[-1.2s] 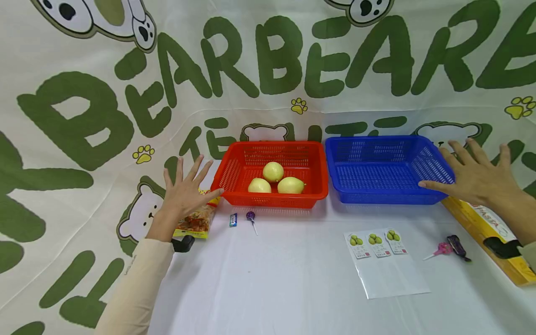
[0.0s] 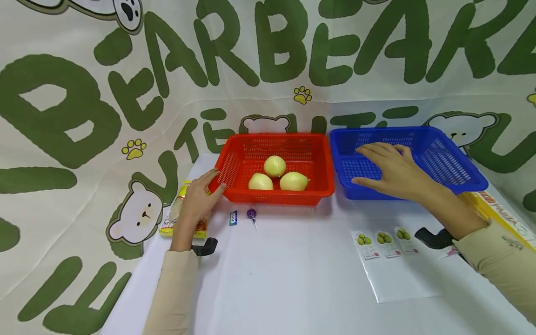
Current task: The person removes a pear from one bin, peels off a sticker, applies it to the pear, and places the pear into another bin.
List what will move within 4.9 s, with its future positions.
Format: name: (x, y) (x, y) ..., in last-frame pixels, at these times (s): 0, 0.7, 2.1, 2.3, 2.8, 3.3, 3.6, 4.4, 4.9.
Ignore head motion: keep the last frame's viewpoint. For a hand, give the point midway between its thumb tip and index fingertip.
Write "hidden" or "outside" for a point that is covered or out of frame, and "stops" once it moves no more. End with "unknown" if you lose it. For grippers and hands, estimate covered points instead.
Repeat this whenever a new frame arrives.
pale yellow pear: (293, 182) (293, 182) (287, 179) (288, 174) (310, 183) (315, 234) (314, 240) (322, 242) (322, 242)
left hand: (215, 177) (214, 177) (215, 177) (215, 177) (215, 177) (216, 177) (216, 177) (234, 166) (383, 264)
right hand: (354, 166) (301, 173) (280, 179) (281, 174) (303, 185) (310, 234) (309, 240) (328, 238) (377, 228)

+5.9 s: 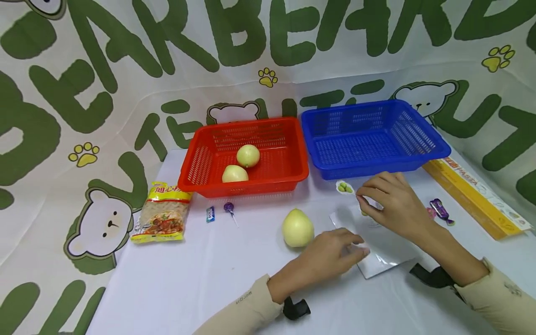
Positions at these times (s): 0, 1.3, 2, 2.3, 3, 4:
white sticker with green pear picture: (346, 190) (298, 218) (297, 223) stops
left hand: (360, 251) (289, 221) (288, 217) (290, 217) stops
right hand: (355, 202) (304, 217) (298, 220) (298, 220) (295, 216) (293, 221)

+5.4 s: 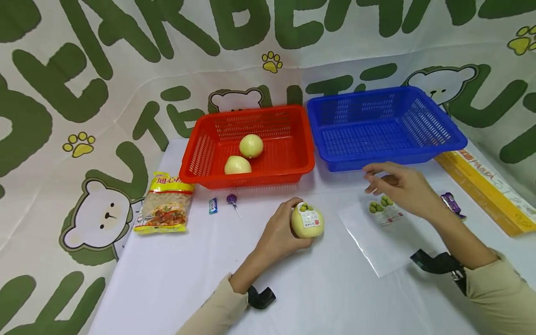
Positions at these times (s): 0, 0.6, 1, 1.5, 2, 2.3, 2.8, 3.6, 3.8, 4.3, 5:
pale yellow pear: (307, 221) (337, 117) (342, 122) (337, 131) (332, 132) stops
pale yellow pear: (251, 146) (251, 146) (251, 146) (251, 146) (251, 146) (251, 146) (251, 146) (251, 146) (251, 146) (250, 146) (286, 189)
white sticker with green pear picture: (309, 216) (331, 111) (344, 117) (337, 122) (331, 127) stops
left hand: (304, 221) (333, 115) (338, 119) (335, 127) (303, 103) (218, 130) (174, 165) stops
right hand: (366, 174) (453, 139) (450, 142) (449, 143) (452, 144) (455, 144) (411, 132) (251, 136) (243, 144) (249, 147) (276, 191)

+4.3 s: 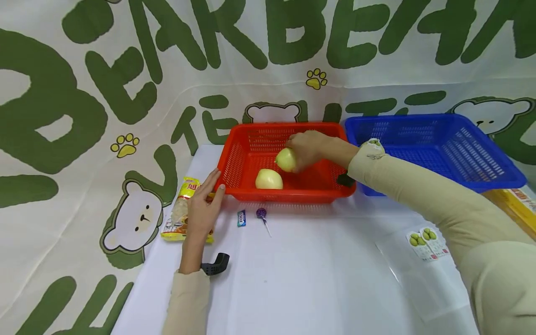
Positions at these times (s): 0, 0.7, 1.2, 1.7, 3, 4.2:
pale yellow pear: (287, 159) (333, 210) (328, 238) (324, 238) (325, 249) (315, 256)
left hand: (215, 177) (214, 177) (214, 177) (214, 176) (213, 175) (427, 257)
right hand: (287, 161) (326, 212) (320, 236) (318, 243) (325, 251) (432, 230)

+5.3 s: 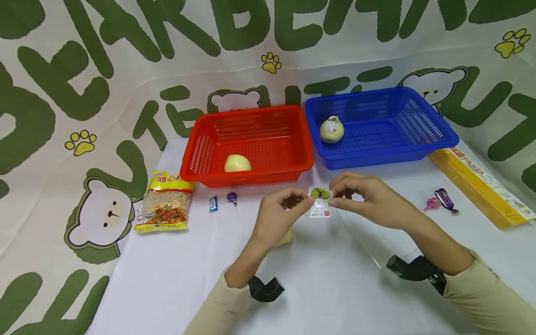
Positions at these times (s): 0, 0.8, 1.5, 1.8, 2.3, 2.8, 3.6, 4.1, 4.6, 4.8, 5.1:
pale yellow pear: (282, 233) (282, 233) (281, 229) (287, 225) (291, 224) (290, 226) (291, 229) (296, 228) (323, 156) (332, 127) (359, 106)
white sticker with green pear picture: (320, 202) (279, 223) (281, 222) (289, 219) (292, 219) (291, 221) (291, 226) (299, 224) (324, 149) (330, 121) (359, 100)
left hand: (309, 202) (266, 223) (273, 215) (278, 213) (287, 218) (286, 221) (285, 212) (292, 228) (320, 154) (330, 124) (355, 103)
right hand: (327, 201) (283, 219) (281, 216) (286, 213) (290, 211) (289, 218) (287, 212) (377, 159) (443, 139) (445, 139) (441, 142)

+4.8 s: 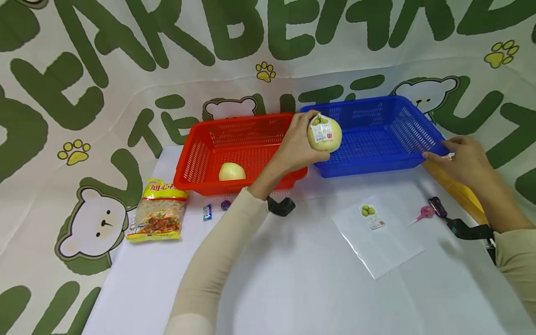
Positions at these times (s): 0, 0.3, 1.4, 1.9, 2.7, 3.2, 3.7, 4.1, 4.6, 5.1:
pale yellow pear: (324, 135) (351, 114) (345, 137) stops
pale yellow pear: (232, 173) (232, 173) (232, 173) (232, 173) (232, 173) (232, 173) (228, 173) (245, 157) (280, 212) (279, 227)
white sticker with green pear picture: (322, 129) (351, 108) (353, 132) stops
left hand: (322, 133) (347, 112) (331, 113) (210, 148) (172, 175) stops
right hand: (436, 147) (433, 149) (433, 152) (438, 151) (305, 150) (229, 158) (223, 177) (238, 158) (275, 213) (275, 229)

